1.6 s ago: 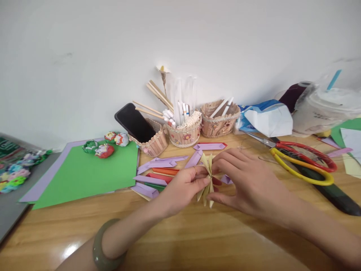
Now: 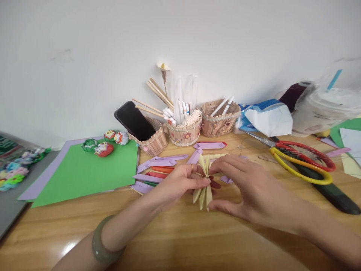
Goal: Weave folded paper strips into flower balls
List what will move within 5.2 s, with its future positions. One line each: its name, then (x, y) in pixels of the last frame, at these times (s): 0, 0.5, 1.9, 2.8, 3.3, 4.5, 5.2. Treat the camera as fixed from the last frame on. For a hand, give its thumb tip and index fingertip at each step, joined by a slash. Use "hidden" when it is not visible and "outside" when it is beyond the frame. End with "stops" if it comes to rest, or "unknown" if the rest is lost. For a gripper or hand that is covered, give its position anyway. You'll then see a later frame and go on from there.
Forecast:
bundle of folded yellow paper strips: (206, 181) (206, 182) (207, 168) (209, 170) (212, 177) (214, 180) (211, 174)
left hand: (217, 181)/(211, 179) (219, 181)/(213, 181) (210, 176)/(209, 174) (208, 178)/(216, 158) (212, 182)/(215, 163) (217, 186)/(215, 165) (214, 177)/(207, 161)
right hand: (210, 197)/(212, 181) (208, 204)/(214, 188) (220, 176)/(220, 176) (220, 176)/(220, 173) (221, 174)/(215, 176) (221, 178)/(224, 183) (219, 176)/(221, 180)

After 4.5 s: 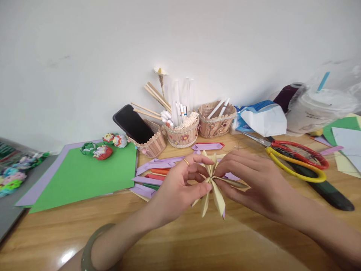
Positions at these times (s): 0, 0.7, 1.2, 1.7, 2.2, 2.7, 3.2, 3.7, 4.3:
bundle of folded yellow paper strips: (211, 181) (208, 174) (207, 174) (208, 170) (206, 173) (209, 174) (205, 168) (208, 172) (205, 173)
left hand: (214, 186)/(212, 165) (211, 177)/(204, 162) (213, 188)/(210, 152) (198, 168)/(199, 156) (202, 173)/(205, 173) (204, 175)/(205, 169) (198, 169)/(194, 164) (201, 169)/(198, 161) (208, 174)/(197, 167)
right hand: (218, 178)/(220, 183) (216, 176)/(218, 180) (216, 174)/(214, 175) (217, 170)/(218, 174) (211, 176)/(209, 174) (216, 176)/(215, 180) (216, 168)/(211, 166) (218, 169)/(210, 168) (215, 174)/(212, 168)

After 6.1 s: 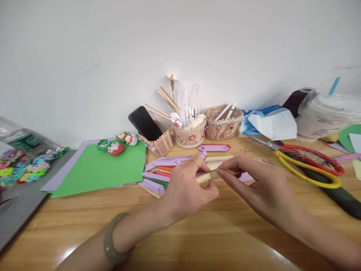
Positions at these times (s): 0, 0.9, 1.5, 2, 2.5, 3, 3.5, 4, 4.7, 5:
bundle of folded yellow paper strips: (211, 175) (213, 176) (212, 176) (219, 183) (211, 165) (210, 163) (211, 169) stops
left hand: (212, 181)/(209, 175) (213, 183)/(210, 179) (213, 183)/(209, 176) (218, 170)/(221, 173) (213, 158)/(212, 155) (212, 160)/(203, 164) (217, 179)/(208, 167) (218, 176)/(207, 165) (222, 181)/(218, 169) (220, 173)/(217, 166)
right hand: (223, 170)/(220, 175) (223, 166)/(227, 173) (219, 167)/(218, 174) (220, 164)/(217, 169) (233, 189)/(215, 188) (235, 195)/(219, 191) (220, 176)/(220, 169) (222, 169)/(223, 153) (230, 182)/(222, 178) (237, 185)/(223, 179)

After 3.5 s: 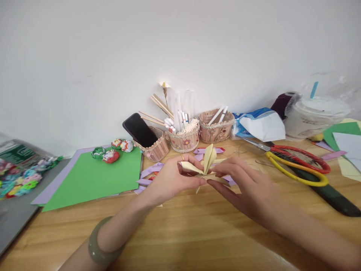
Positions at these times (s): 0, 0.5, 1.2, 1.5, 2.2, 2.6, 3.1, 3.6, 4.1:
bundle of folded yellow paper strips: (204, 173) (206, 171) (205, 176) (206, 174) (211, 182) (211, 184) (204, 174) stops
left hand: (210, 183)/(201, 171) (211, 180)/(200, 169) (214, 185)/(210, 173) (211, 177)/(209, 170) (215, 189)/(206, 165) (220, 197)/(204, 171) (213, 181)/(206, 163) (211, 174)/(201, 158) (211, 175)/(204, 160)
right hand: (213, 180)/(212, 173) (215, 173)/(214, 158) (222, 186)/(215, 182) (228, 188)/(216, 183) (222, 185)/(216, 187) (235, 196)/(215, 189) (218, 187)/(209, 178) (219, 182)/(211, 180) (219, 182)/(211, 180)

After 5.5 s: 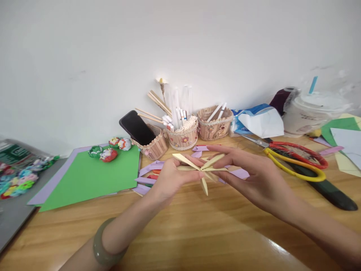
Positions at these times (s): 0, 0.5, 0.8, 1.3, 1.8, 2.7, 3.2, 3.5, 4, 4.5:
bundle of folded yellow paper strips: (201, 169) (202, 169) (202, 166) (201, 168) (204, 170) (207, 168) (207, 166) (205, 163) (203, 161) (210, 175)
left hand: (209, 175)/(202, 166) (210, 177)/(204, 163) (209, 176)/(202, 159) (211, 174)/(199, 163) (203, 170)/(198, 138) (210, 171)/(204, 183) (209, 167)/(204, 180) (205, 163)/(199, 175) (203, 162)/(201, 174) (210, 172)/(212, 188)
right hand: (218, 171)/(215, 173) (220, 164)/(217, 168) (218, 170)/(217, 174) (205, 181)/(208, 177) (210, 176)/(206, 177) (212, 161)/(206, 154) (216, 170)/(210, 171) (209, 174)/(207, 176) (204, 167)/(205, 173) (205, 177)/(203, 185)

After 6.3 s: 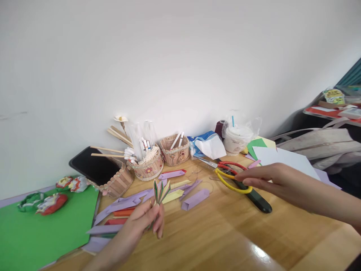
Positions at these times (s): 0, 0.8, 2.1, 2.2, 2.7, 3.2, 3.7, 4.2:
bundle of folded yellow paper strips: (160, 197) (174, 165) (199, 155) (199, 155) (194, 146) (182, 136) (176, 133) (175, 133)
left hand: (162, 204)/(157, 223) (177, 167)/(180, 176) (201, 159)/(204, 165) (201, 158)/(204, 164) (196, 149)/(197, 156) (184, 141)/(185, 147) (181, 136)/(180, 144) (181, 137)/(180, 144)

